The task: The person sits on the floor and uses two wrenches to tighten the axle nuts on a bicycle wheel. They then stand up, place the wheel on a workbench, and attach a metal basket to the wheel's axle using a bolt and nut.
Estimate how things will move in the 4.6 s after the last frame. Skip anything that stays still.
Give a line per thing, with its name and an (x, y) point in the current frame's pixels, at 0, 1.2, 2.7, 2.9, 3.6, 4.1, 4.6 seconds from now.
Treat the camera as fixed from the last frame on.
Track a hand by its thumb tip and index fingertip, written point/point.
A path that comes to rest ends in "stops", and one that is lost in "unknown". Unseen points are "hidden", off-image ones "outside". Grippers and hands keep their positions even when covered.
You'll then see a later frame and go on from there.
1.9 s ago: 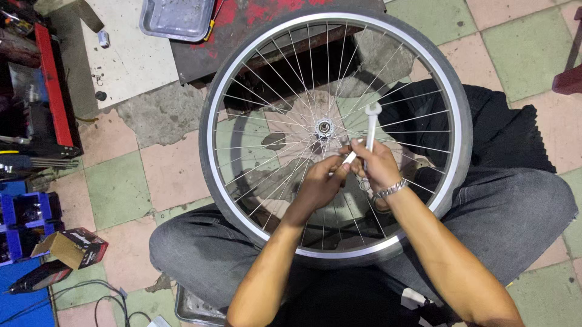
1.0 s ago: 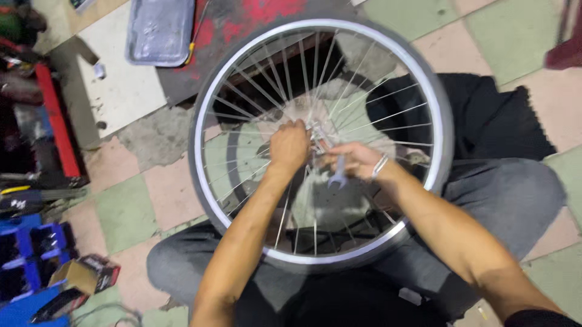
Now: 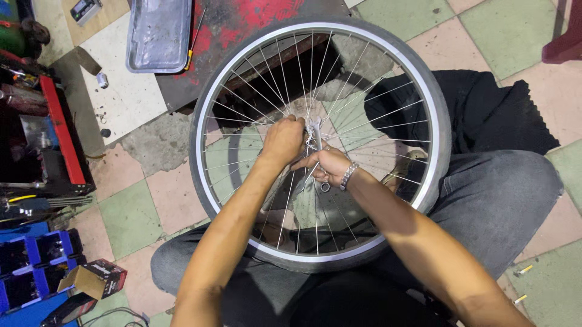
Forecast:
long combination wrench: (321, 162) hidden hidden hidden (331, 135) stops
short flat double-ended wrench: (316, 141) (284, 179) (304, 147) (326, 135) (327, 154) (326, 157) (322, 156)
left hand: (305, 134)/(299, 127) (295, 190)/(290, 201) (313, 161)/(308, 166) (323, 156)/(315, 155) (304, 132)/(303, 127) (304, 131)/(305, 127) (306, 131)/(297, 133)
right hand: (309, 162)/(309, 143) (322, 159)/(332, 139) (325, 152)/(313, 149) (325, 144)/(322, 155) (320, 149)/(313, 161) (318, 151)/(314, 161) (315, 151)/(323, 163)

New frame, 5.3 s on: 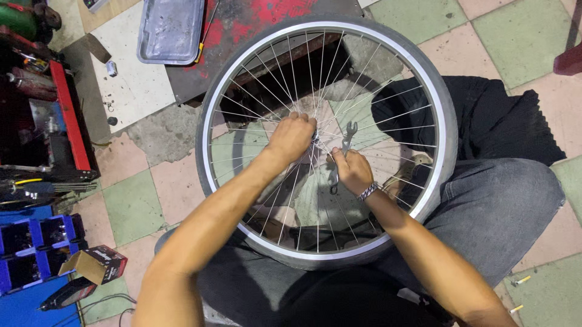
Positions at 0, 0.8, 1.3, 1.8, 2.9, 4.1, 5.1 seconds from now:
long combination wrench: (343, 158) (344, 160) (343, 160) (343, 171) (377, 147) (359, 153) (332, 128)
short flat double-ended wrench: hidden hidden hidden (347, 153) (328, 147) (291, 138) (295, 140)
left hand: (308, 129)/(309, 126) (302, 134)/(305, 127) (312, 134)/(303, 131) (332, 174)/(329, 170) (332, 146)/(344, 154) (290, 141)/(282, 146) (298, 139)/(298, 158)
right hand: (336, 151)/(336, 164) (336, 153)/(332, 164) (336, 151)/(330, 164) (335, 152)/(330, 170) (382, 128)/(360, 144) (357, 138)/(344, 152) (332, 128)/(346, 137)

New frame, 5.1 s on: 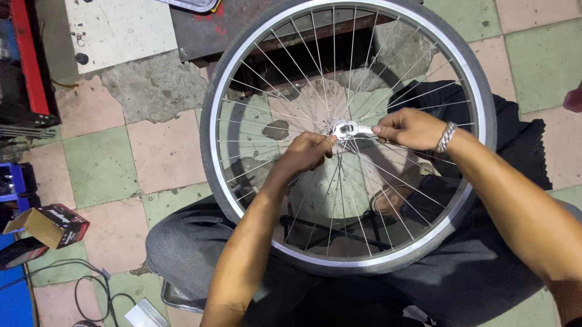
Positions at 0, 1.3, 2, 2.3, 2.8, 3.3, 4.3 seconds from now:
long combination wrench: (375, 132) (376, 124) (374, 126) (368, 151) (370, 161) (364, 161) (407, 171)
short flat double-ended wrench: (331, 137) (335, 138) (333, 138) (334, 137) (333, 138) (334, 137) (334, 151)
left hand: (336, 137)/(330, 157) (340, 138)/(330, 155) (340, 139)/(333, 155) (339, 138)/(334, 151) (339, 140)/(335, 152) (339, 136)/(331, 150) (332, 169)/(320, 162)
right hand: (376, 132)/(387, 144) (375, 126)/(388, 133) (370, 127)/(385, 135) (367, 146)/(368, 161) (384, 170)/(390, 193) (374, 171)/(375, 192) (392, 173)/(371, 188)

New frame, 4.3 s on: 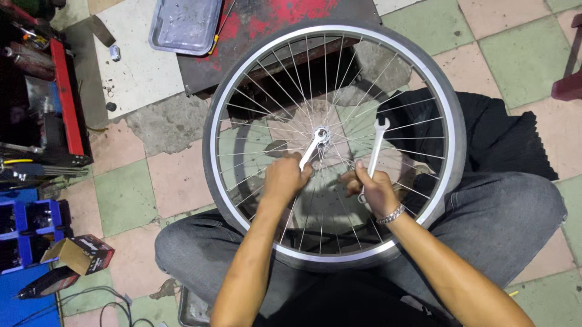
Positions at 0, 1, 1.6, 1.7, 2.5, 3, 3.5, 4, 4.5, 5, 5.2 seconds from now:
long combination wrench: (374, 159) (325, 166) (341, 154) (347, 156) (373, 138) stops
short flat double-ended wrench: (310, 151) (304, 151) (315, 153) (318, 155) (356, 154) stops
left hand: (310, 166)/(299, 162) (298, 167)/(297, 178) (321, 165)/(319, 177) (319, 167)/(319, 177) (320, 131)/(313, 126) (314, 132)/(313, 127) (315, 133)/(314, 128) (318, 131)/(318, 127) (323, 128)/(311, 127) (316, 128)/(315, 123) (315, 129)/(316, 123)
right hand: (360, 162)/(346, 179) (329, 178)/(334, 180) (338, 162)/(336, 176) (343, 164)/(338, 179) (354, 153)/(361, 162) stops

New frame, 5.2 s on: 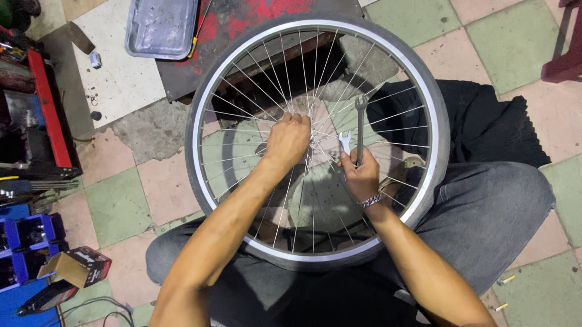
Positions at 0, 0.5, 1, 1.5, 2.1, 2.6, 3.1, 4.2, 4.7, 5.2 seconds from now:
bicycle wheel with silver rim: (317, 143) (314, 147) (299, 165) (223, 108) (108, 116) outside outside outside outside hidden
long combination wrench: (360, 137) (362, 137) (395, 153) (308, 76) (233, 10) outside outside hidden hidden hidden
short flat double-ended wrench: (346, 152) (347, 149) (371, 147) (305, 77) (245, 14) outside outside hidden hidden hidden
left hand: (301, 131)/(301, 125) (316, 168)/(285, 130) (303, 164)/(272, 131) (174, 147)/(152, 124) (101, 141)/(106, 137) outside outside outside outside unknown
right hand: (344, 153)/(352, 162) (345, 155)/(354, 164) (371, 154)/(376, 160) (387, 92)/(386, 98) (248, 37)/(253, 11) outside outside outside outside unknown

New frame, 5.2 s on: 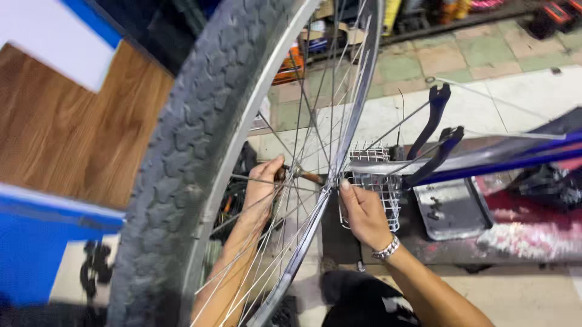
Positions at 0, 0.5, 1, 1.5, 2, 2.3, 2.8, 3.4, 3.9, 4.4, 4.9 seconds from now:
bicycle wheel with silver rim: (273, 173) (251, 101) (251, 72) (368, 86) (430, 83) (439, 104) (432, 122) (421, 101) (420, 105) (426, 103) (422, 91)
left hand: (279, 158)/(282, 170) (277, 100)/(265, 115) (277, 80)/(269, 92) (381, 66)/(367, 78) (439, 58)/(425, 68) (447, 63)/(426, 73) (429, 61)/(423, 71) (408, 85)/(413, 80) (420, 73)/(423, 75) (422, 69)/(424, 70) (419, 71)/(425, 69)
right hand: (345, 184)/(348, 211) (305, 156)/(296, 180) (284, 136)/(270, 155) (406, 120)/(381, 129) (462, 112)/(435, 126) (459, 122)/(440, 117) (434, 130)/(425, 130) (421, 128)/(417, 137) (436, 129)/(428, 134) (438, 129)/(435, 136) (434, 116)/(426, 125)

